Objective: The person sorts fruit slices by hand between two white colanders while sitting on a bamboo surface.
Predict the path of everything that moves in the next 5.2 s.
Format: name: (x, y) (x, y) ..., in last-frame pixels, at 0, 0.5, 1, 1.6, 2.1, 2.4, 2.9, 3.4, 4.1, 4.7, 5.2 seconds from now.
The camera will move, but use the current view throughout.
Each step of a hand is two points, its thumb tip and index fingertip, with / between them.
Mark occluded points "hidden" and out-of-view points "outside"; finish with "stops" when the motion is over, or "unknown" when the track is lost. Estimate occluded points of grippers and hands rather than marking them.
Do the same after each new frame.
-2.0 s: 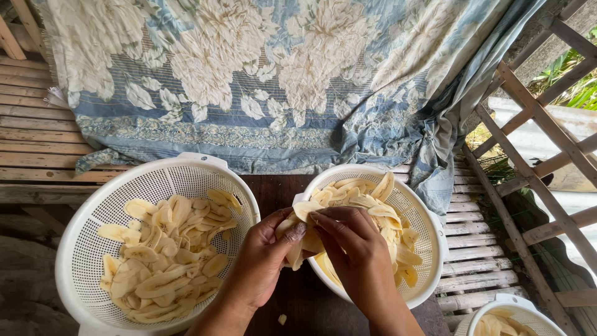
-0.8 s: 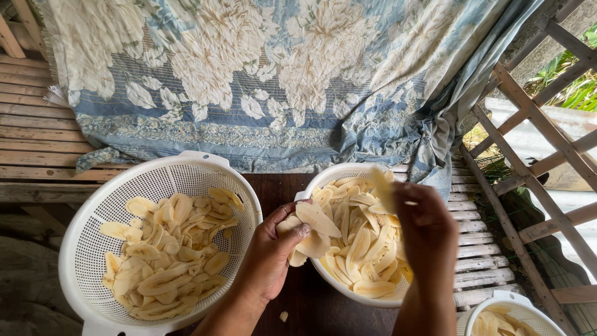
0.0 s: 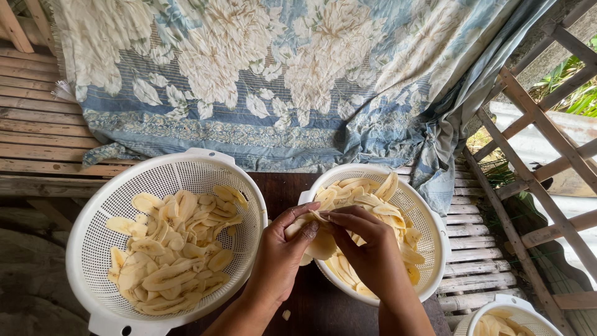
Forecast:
stack of banana slices: (312, 234) (315, 237) (320, 244) (316, 232) (318, 240) (327, 247) (315, 240) (321, 245) (309, 227) (309, 216) (306, 206)
left hand: (315, 226)/(319, 209) (323, 232)/(326, 212) (319, 226)/(325, 216) (324, 229)/(324, 214) (321, 227)/(323, 215) (332, 238)/(336, 228) (315, 226)/(318, 218) (309, 221)/(319, 221) (288, 229)/(306, 193) (265, 209)/(295, 188) (283, 216)/(283, 181)
right hand: (334, 231)/(327, 214) (333, 231)/(331, 213) (351, 217)/(360, 203) (347, 234)/(349, 213) (373, 219)/(376, 203) (350, 233)/(351, 212) (406, 219)/(415, 201) (350, 230)/(352, 207) (424, 207)/(426, 198) (297, 261)/(290, 228) (381, 224)/(380, 203)

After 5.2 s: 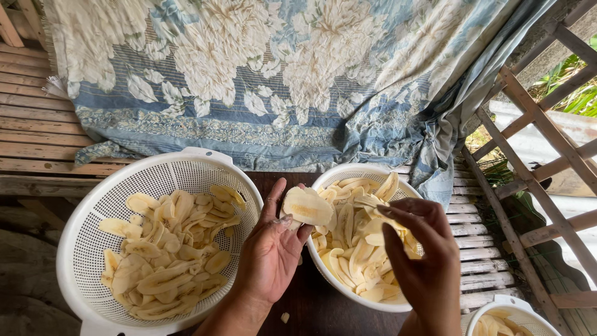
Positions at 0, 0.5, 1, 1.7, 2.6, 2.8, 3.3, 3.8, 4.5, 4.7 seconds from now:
stack of banana slices: (306, 208) (318, 215) (321, 217) (319, 215) (316, 216) (321, 223) (304, 214) (325, 229) hidden hidden
left hand: (283, 218)/(283, 183) (312, 237)/(304, 192) (306, 223)/(304, 193) (302, 229)/(307, 194) (304, 220)/(309, 200) (319, 228)/(325, 214) (300, 217)/(307, 204) (321, 234)/(329, 218) (306, 246)/(311, 218) (190, 195)/(188, 187)
right hand: (384, 228)/(383, 206) (331, 232)/(326, 216) (378, 220)/(380, 201) (329, 237)/(327, 221) (406, 211)/(410, 200) (344, 235)/(345, 213) (402, 229)/(404, 207) (351, 237)/(349, 216) (387, 224)/(378, 207) (385, 222)/(383, 209)

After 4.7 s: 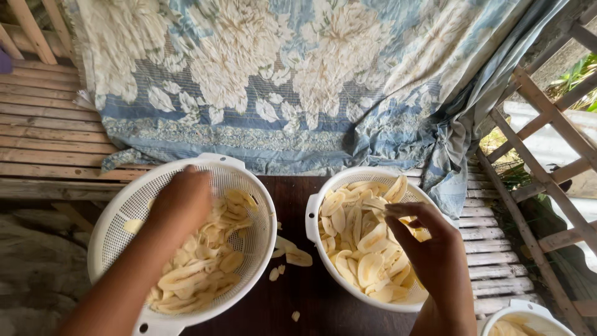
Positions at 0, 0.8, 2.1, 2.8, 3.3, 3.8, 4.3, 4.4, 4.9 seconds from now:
stack of banana slices: hidden hidden (171, 194) (327, 223) (316, 195) (327, 200) (328, 200) (329, 201) (332, 204)
left hand: (204, 193)/(203, 185) (200, 212)/(195, 209) (170, 188)/(159, 177) (328, 219)/(330, 200) (301, 202)/(305, 174) (323, 215)/(316, 178) (328, 221)/(320, 180) (328, 223)/(322, 180) (315, 209)/(316, 181)
right hand: (391, 221)/(390, 208) (412, 218)/(415, 199) (384, 224)/(380, 206) (352, 226)/(351, 205) (406, 229)/(403, 214) (335, 221)/(339, 199) (336, 220)/(339, 197) (338, 223)/(340, 198) (401, 217)/(393, 199)

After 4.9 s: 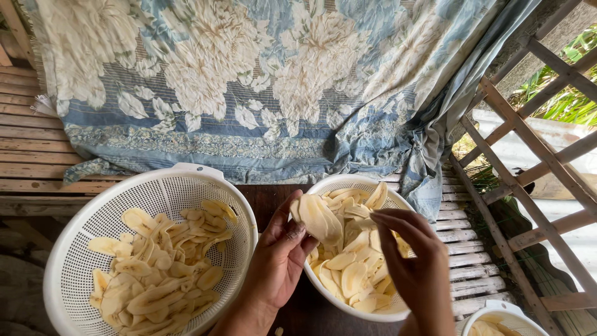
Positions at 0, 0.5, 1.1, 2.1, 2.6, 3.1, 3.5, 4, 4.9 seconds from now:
stack of banana slices: (316, 219) (321, 235) (332, 230) (315, 228) (322, 224) (324, 232) (316, 231) (319, 238) (316, 229)
left hand: (300, 226)/(299, 195) (327, 250)/(315, 210) (318, 240)/(313, 208) (292, 229)/(300, 209) (301, 232)/(311, 210) (309, 232)/(313, 212) (300, 229)/(299, 209) (307, 236)/(310, 218) (306, 241)/(312, 224)
right hand: (385, 230)/(376, 213) (328, 247)/(335, 214) (388, 231)/(389, 211) (385, 247)/(383, 235) (325, 247)/(331, 220) (341, 237)/(337, 218) (399, 224)/(400, 209) (331, 246)/(332, 231) (319, 239)/(325, 219)

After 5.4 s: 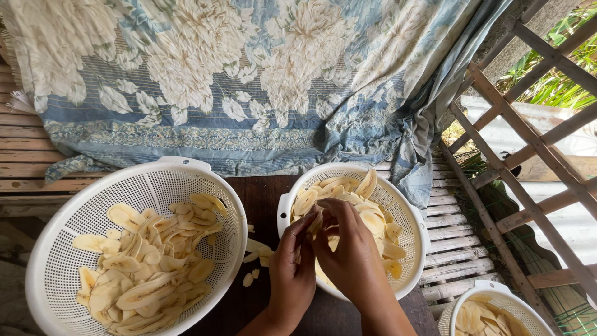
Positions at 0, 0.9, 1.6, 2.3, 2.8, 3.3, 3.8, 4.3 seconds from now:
stack of banana slices: (313, 222) (309, 212) (312, 214) (312, 225) (305, 219) (320, 238) (297, 210) (313, 223)
left hand: (314, 239)/(312, 212) (289, 228)/(300, 197) (302, 226)/(305, 202) (297, 224)/(300, 202) (285, 222)/(289, 195) (303, 228)/(315, 217) (277, 213)/(279, 201) (305, 229)/(301, 211)
right hand: (316, 233)/(321, 204) (303, 236)/(314, 211) (321, 232)/(316, 213) (328, 231)/(326, 207) (418, 213)/(416, 196) (324, 229)/(321, 214) (408, 223)/(402, 208) (312, 238)/(317, 206)

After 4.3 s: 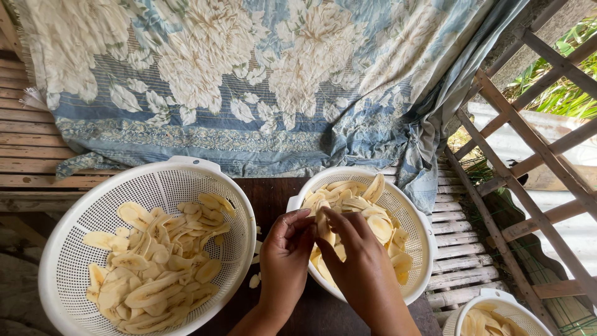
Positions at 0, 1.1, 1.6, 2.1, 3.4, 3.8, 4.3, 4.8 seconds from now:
stack of banana slices: (323, 227) (314, 213) (345, 248) hidden hidden hidden hidden hidden
stack of banana slices: hidden hidden hidden hidden (165, 187) (293, 214) (307, 221) (290, 213)
left hand: (313, 233)/(310, 214) (305, 223)/(291, 199) (340, 251)/(338, 235) (247, 219)/(244, 197) (160, 183)/(165, 178) (281, 213)/(296, 210) (311, 233)/(320, 225) (278, 214)/(293, 213)
right hand: (322, 242)/(327, 210) (372, 224)/(372, 200) (363, 240)/(361, 215) (403, 234)/(394, 221) (363, 240)/(358, 226) (317, 241)/(316, 218) (315, 235)/(321, 206) (357, 221)/(357, 199)

